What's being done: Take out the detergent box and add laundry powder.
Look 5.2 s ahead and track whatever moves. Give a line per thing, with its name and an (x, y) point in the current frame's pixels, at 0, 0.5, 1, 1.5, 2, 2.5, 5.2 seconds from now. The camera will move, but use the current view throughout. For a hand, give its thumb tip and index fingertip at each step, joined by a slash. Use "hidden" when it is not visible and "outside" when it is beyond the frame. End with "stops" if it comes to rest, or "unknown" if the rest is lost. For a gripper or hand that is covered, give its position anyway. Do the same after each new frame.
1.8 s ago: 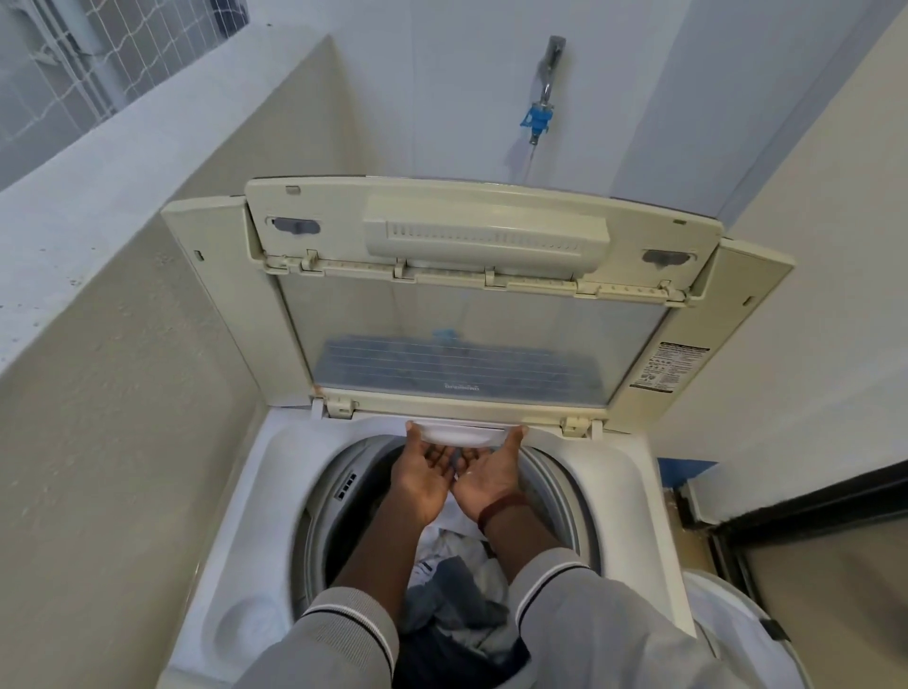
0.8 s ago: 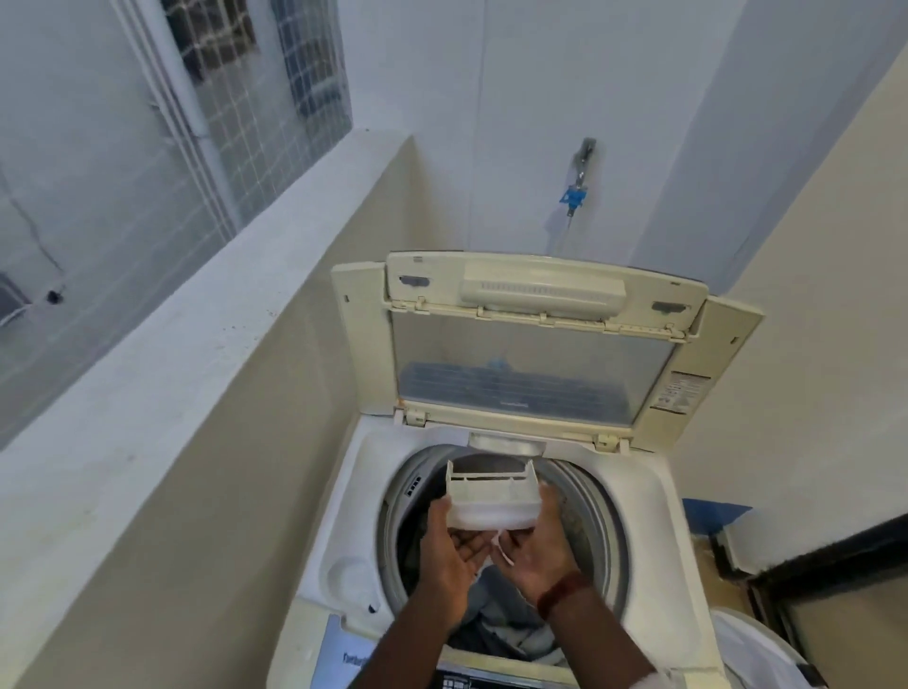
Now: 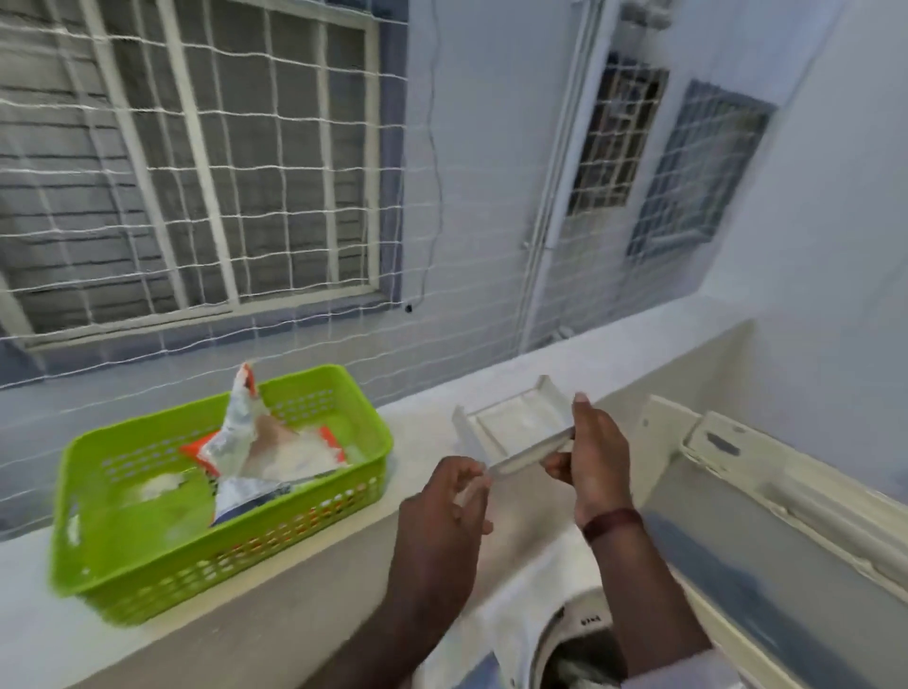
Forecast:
white plastic detergent box: (516, 426) (457, 422) (433, 416) stops
small metal spoon: hidden hidden hidden hidden hidden (315, 458) (503, 393)
left hand: (485, 475)/(488, 482) (415, 451)/(419, 461) (366, 552)/(371, 555) (165, 504)/(191, 496) (189, 467)/(197, 457) (194, 474)/(201, 467) unknown
right hand: (579, 397)/(563, 422) (507, 382)/(503, 431) (436, 404)/(432, 401) (303, 473)/(295, 457) (315, 463)/(310, 465) (337, 437)/(326, 441) (539, 414)/(527, 407)

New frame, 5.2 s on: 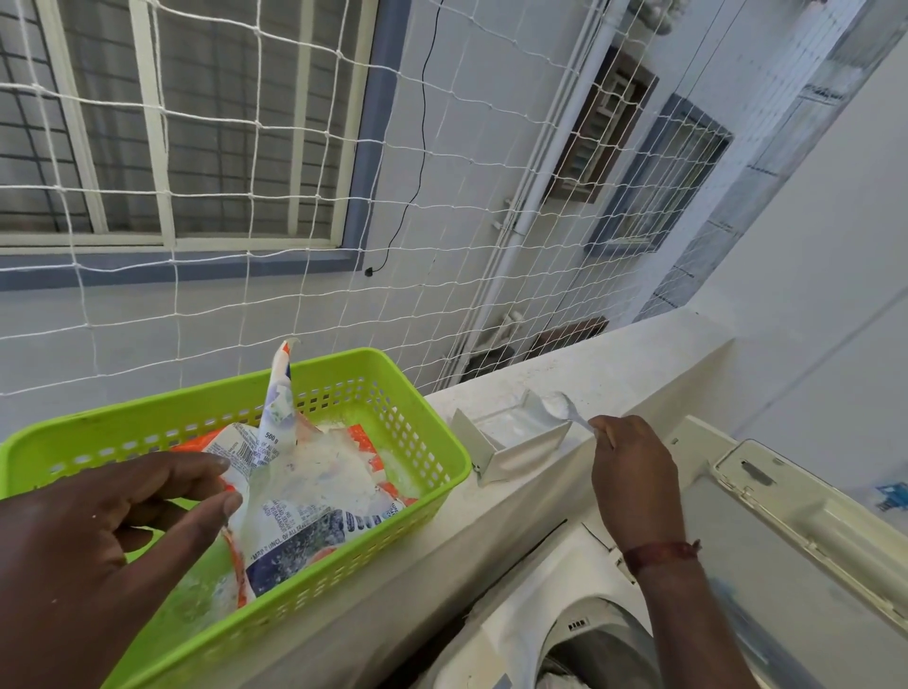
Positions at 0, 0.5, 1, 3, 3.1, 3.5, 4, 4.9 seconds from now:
small metal spoon: (566, 409) (516, 429) (359, 428) (559, 401) (546, 416) (570, 399) (556, 377) (343, 498)
right hand: (609, 439)/(594, 429) (562, 462)/(541, 442) (428, 429)/(404, 437) (604, 426)/(590, 416) (597, 437)/(581, 427) (621, 425)/(602, 411) (609, 403)/(587, 393) (434, 383)/(414, 372)

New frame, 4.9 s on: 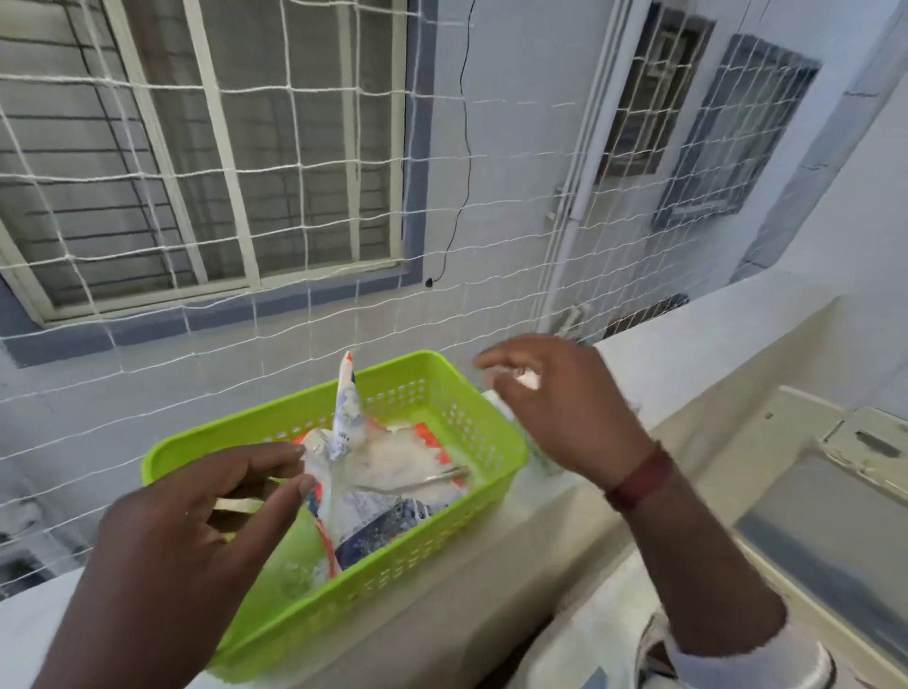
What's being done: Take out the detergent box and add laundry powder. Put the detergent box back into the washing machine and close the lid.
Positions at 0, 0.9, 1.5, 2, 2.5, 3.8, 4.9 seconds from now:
white plastic detergent box: hidden (578, 420) (768, 573) outside outside outside (867, 683)
left hand: (337, 477)/(323, 470) (575, 460)/(527, 414) (716, 576)/(699, 526) outside/(831, 671) (800, 674)/(825, 677) (803, 657)/(790, 648) (800, 593)/(816, 652)
right hand: (491, 374)/(470, 365) (648, 396)/(633, 417) (853, 622)/(849, 616) outside outside outside outside

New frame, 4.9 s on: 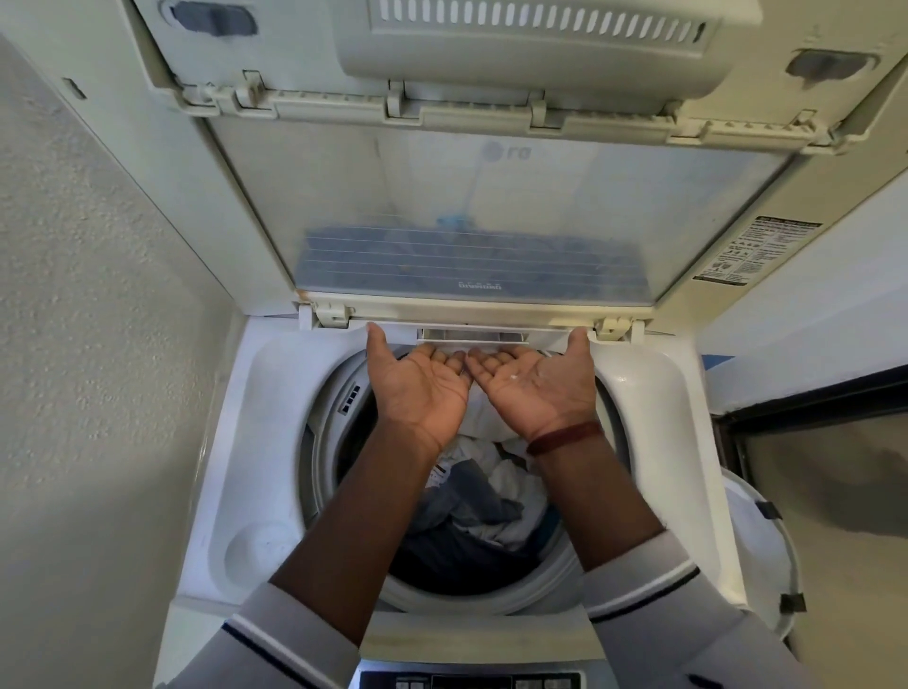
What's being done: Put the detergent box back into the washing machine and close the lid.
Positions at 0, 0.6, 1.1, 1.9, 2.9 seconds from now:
white plastic detergent box: (474, 340) (470, 358) stops
folding washing machine lid with window: (494, 163) (494, 163) (494, 163) (494, 163) (501, 220)
left hand: (383, 312)/(443, 335) (457, 379)/(441, 377) (432, 501)/(409, 429) outside outside
right hand: (564, 316)/(488, 341) (537, 385)/(517, 377) (483, 486)/(529, 411) outside outside/(639, 3)

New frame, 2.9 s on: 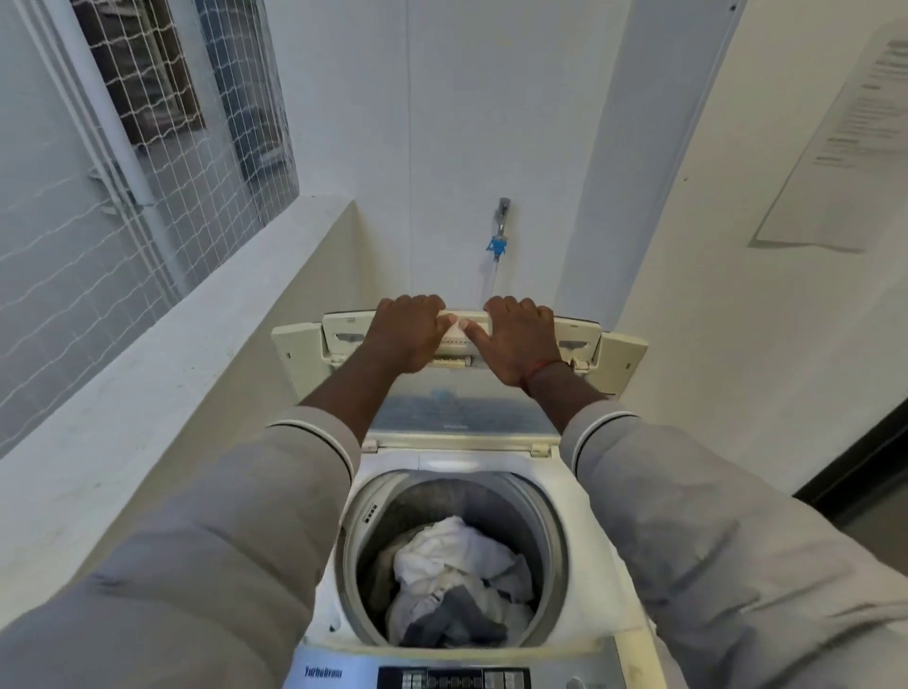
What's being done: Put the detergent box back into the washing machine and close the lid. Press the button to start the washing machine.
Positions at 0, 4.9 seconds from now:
folding washing machine lid with window: (458, 384) (452, 529)
left hand: (448, 313)/(435, 314) (446, 666)/(437, 648)
right hand: (469, 320)/(489, 316) outside/(487, 652)

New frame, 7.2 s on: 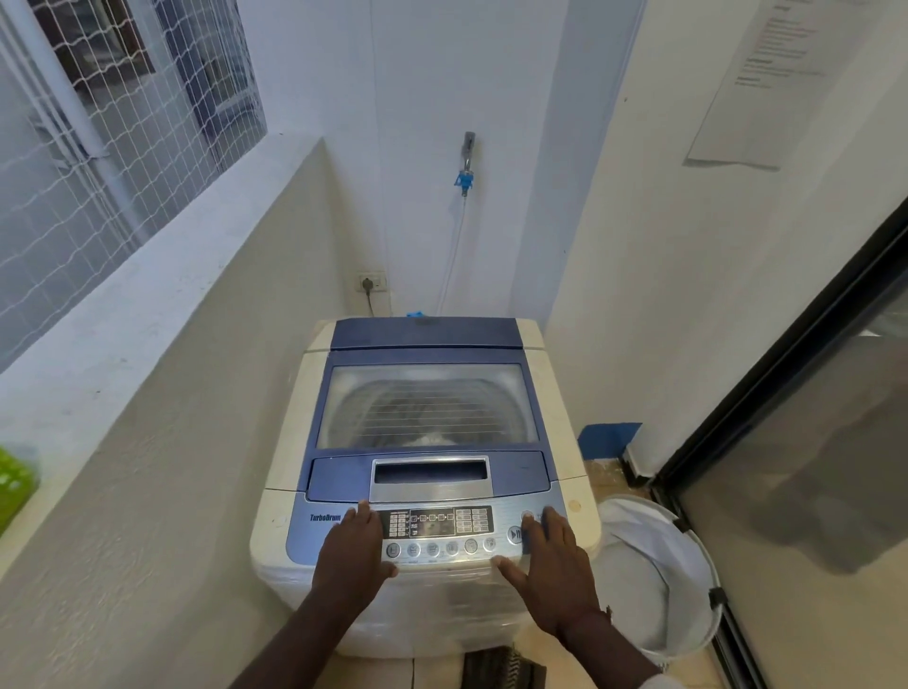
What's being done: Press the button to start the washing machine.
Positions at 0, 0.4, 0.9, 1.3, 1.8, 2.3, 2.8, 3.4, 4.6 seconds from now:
right hand: (496, 559)/(522, 521) (496, 560)/(525, 533) (499, 553)/(529, 538) (499, 551)/(529, 531) (492, 575)/(527, 534) (497, 588)/(519, 548) (491, 584)/(515, 520) (473, 602)/(485, 531) (414, 619)/(412, 540)

